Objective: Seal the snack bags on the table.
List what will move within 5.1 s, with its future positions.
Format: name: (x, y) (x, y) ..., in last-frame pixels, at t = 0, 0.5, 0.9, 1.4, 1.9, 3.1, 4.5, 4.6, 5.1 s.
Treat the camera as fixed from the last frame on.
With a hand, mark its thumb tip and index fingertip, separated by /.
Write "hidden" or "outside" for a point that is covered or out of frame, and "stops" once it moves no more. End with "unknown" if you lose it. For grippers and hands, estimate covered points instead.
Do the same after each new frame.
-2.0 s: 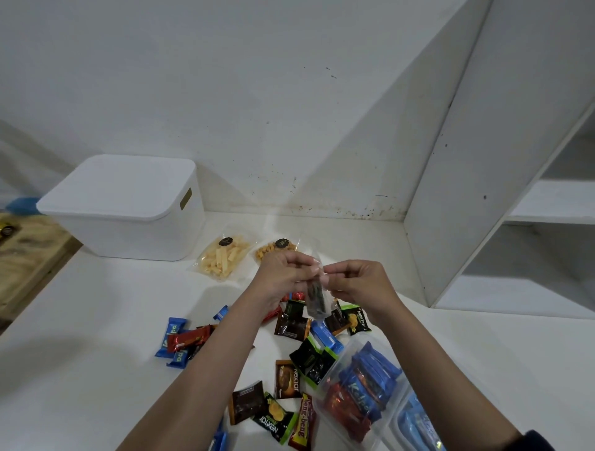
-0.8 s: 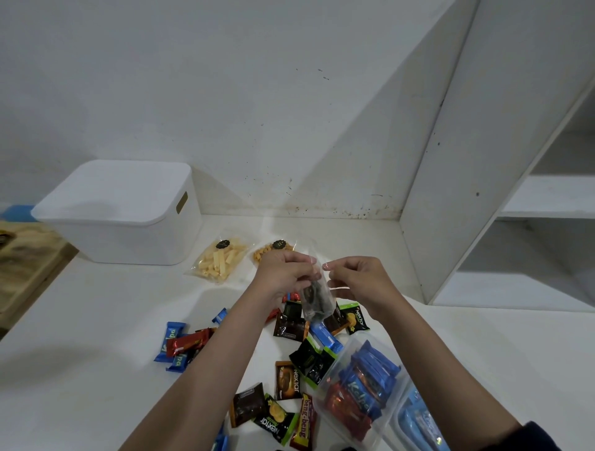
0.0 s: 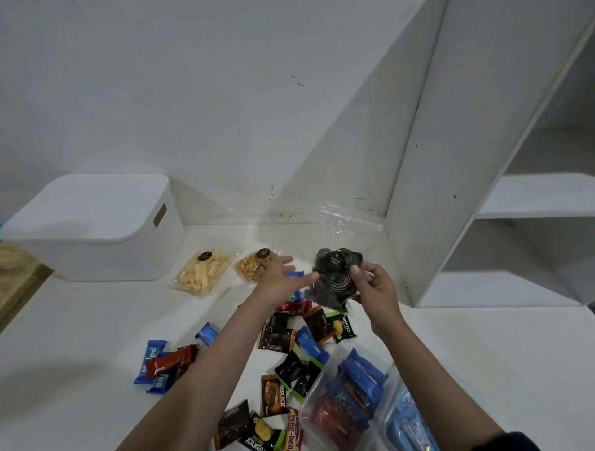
clear bag of golden nugget snacks: (256, 264) (256, 264) (256, 264) (256, 264) (253, 262) (236, 272) (196, 271) (195, 274) (179, 273)
left hand: (318, 274)/(295, 260) (334, 278)/(321, 273) (341, 285)/(325, 279) (280, 286)/(273, 279) (238, 269)/(236, 259) (206, 231)/(214, 229) (163, 228)/(161, 234) (167, 232)/(167, 237) (166, 231)/(161, 238)
right hand: (353, 267)/(353, 268) (354, 267)/(354, 264) (354, 273)/(356, 270) (314, 272)/(322, 261) (261, 271)/(266, 266) (248, 236)/(244, 242) (209, 229)/(201, 239) (208, 230)/(199, 239) (187, 235)/(186, 236)

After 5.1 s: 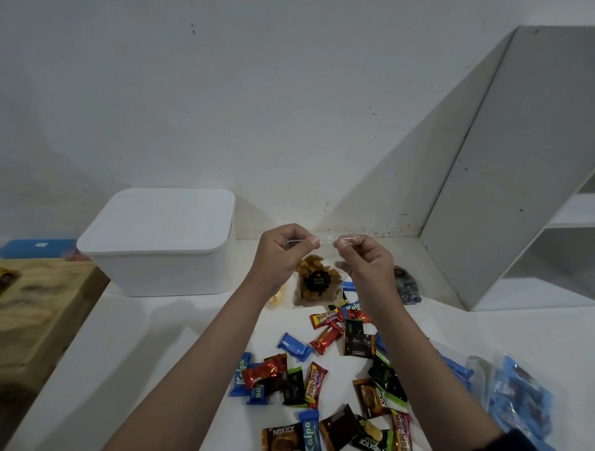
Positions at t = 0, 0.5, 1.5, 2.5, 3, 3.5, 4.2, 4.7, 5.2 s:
clear bag of golden nugget snacks: (318, 278) (319, 279) (315, 283) (284, 290) (319, 307) (312, 306) (300, 304) (311, 286) (346, 287)
left hand: (316, 239)/(317, 244) (318, 240)/(319, 244) (310, 241)/(307, 243) (284, 235)/(296, 253) (298, 249)/(296, 263) (309, 275)/(311, 279) (296, 283)/(297, 277) (306, 260)/(306, 254) (334, 284)/(321, 273)
right hand: (338, 242)/(335, 243) (333, 243)/(331, 244) (325, 250)/(322, 256) (320, 267)/(317, 260) (312, 272)/(311, 279) (311, 285)/(308, 287) (310, 282)/(306, 284) (304, 308)/(323, 274) (358, 278)/(364, 280)

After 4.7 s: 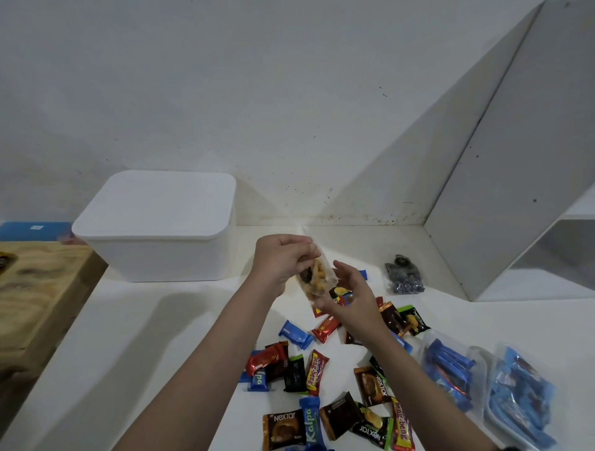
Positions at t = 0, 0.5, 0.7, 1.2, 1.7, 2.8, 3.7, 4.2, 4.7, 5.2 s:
clear bag of golden nugget snacks: (317, 276) (351, 277) (362, 277) (360, 266) (366, 268) stops
clear bag of pale yellow stick snacks: (262, 269) (262, 269) (262, 269) (262, 269) (262, 269) (277, 270) (274, 284) (233, 302) (225, 299) (227, 298)
left hand: (313, 249)/(313, 243) (339, 273)/(325, 262) (352, 278)/(347, 276) (358, 270)/(350, 267) (308, 267)/(302, 259) (263, 290)/(258, 281) (249, 298)/(249, 275) (196, 247)/(202, 245) (187, 244)/(191, 247) (190, 248)/(197, 247)
right hand: (310, 298)/(330, 263) (364, 268)/(370, 270) (378, 261)/(381, 264) (375, 270)/(374, 260) (353, 270)/(349, 263) (289, 296)/(286, 286) (287, 245)/(289, 248) (242, 254)/(240, 259) (227, 252)/(228, 253) (238, 251)/(235, 248)

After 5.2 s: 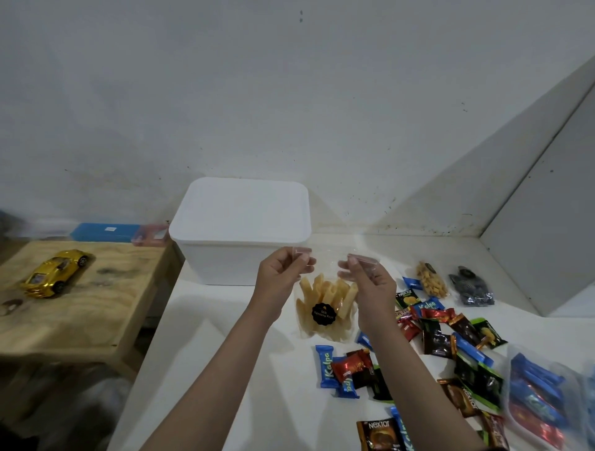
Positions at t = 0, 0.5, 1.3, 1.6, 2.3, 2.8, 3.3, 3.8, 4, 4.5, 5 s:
clear bag of pale yellow stick snacks: (325, 304) (324, 318) (322, 315) (325, 318) (316, 317) (318, 318) (327, 322) (326, 319) (320, 321) (316, 312) (319, 311)
left hand: (305, 255)/(311, 254) (300, 258)/(308, 260) (302, 262)/(305, 264) (302, 263)/(307, 263) (295, 267)/(300, 269) (299, 263)/(304, 266) (302, 267)/(307, 269) (298, 264)/(307, 267) (293, 263)/(304, 268) stops
right hand: (351, 260)/(347, 256) (350, 262)/(343, 266) (346, 267)/(339, 269) (348, 265)/(342, 266) (338, 272)/(333, 274) (343, 269)/(338, 271) (346, 269)/(342, 273) (345, 271)/(342, 272) (341, 275)/(342, 276) (345, 273)/(339, 283) (347, 275)/(342, 277)

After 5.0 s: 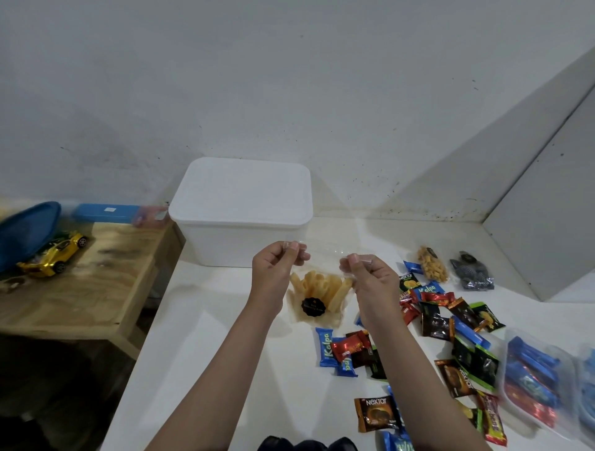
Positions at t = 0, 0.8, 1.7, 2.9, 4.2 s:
clear bag of pale yellow stick snacks: (320, 292) (317, 297) (322, 297) (318, 315) (310, 297)
left hand: (294, 245)/(304, 248) (315, 257)/(314, 257) (322, 261)/(320, 264) (306, 254)/(302, 262) (288, 246)/(290, 255)
right hand: (349, 256)/(344, 259) (337, 264)/(335, 264) (326, 265)/(326, 264) (338, 266)/(339, 269) (345, 273)/(340, 274)

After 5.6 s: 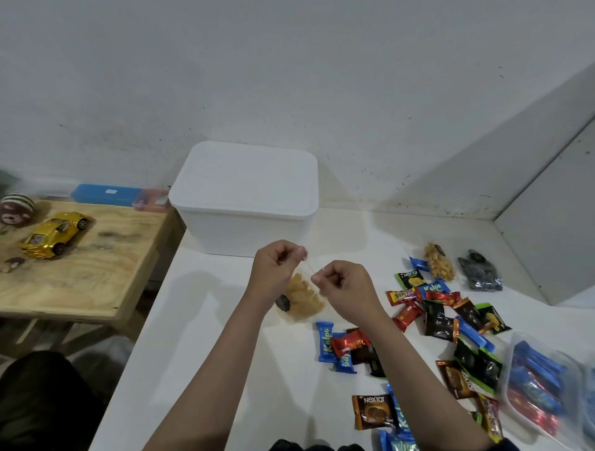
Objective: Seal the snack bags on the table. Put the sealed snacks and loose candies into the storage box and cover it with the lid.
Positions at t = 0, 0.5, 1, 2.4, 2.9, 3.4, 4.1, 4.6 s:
clear bag of pale yellow stick snacks: (300, 296) (292, 303) (325, 298) (328, 289) (357, 274) (368, 259) (382, 247) (380, 246)
left hand: (303, 248)/(306, 257) (298, 249)/(302, 256) (322, 265)/(316, 279) (327, 267)/(320, 260) (347, 246)/(339, 238) (360, 258)/(350, 259) (380, 259)/(365, 251) (336, 259)/(321, 248)
right hand: (313, 276)/(316, 282) (315, 284)/(317, 284) (321, 290)/(326, 293) (349, 305)/(359, 275) (355, 274)/(373, 267) (391, 251)/(391, 254) (389, 256)/(402, 248) (363, 252)/(369, 243)

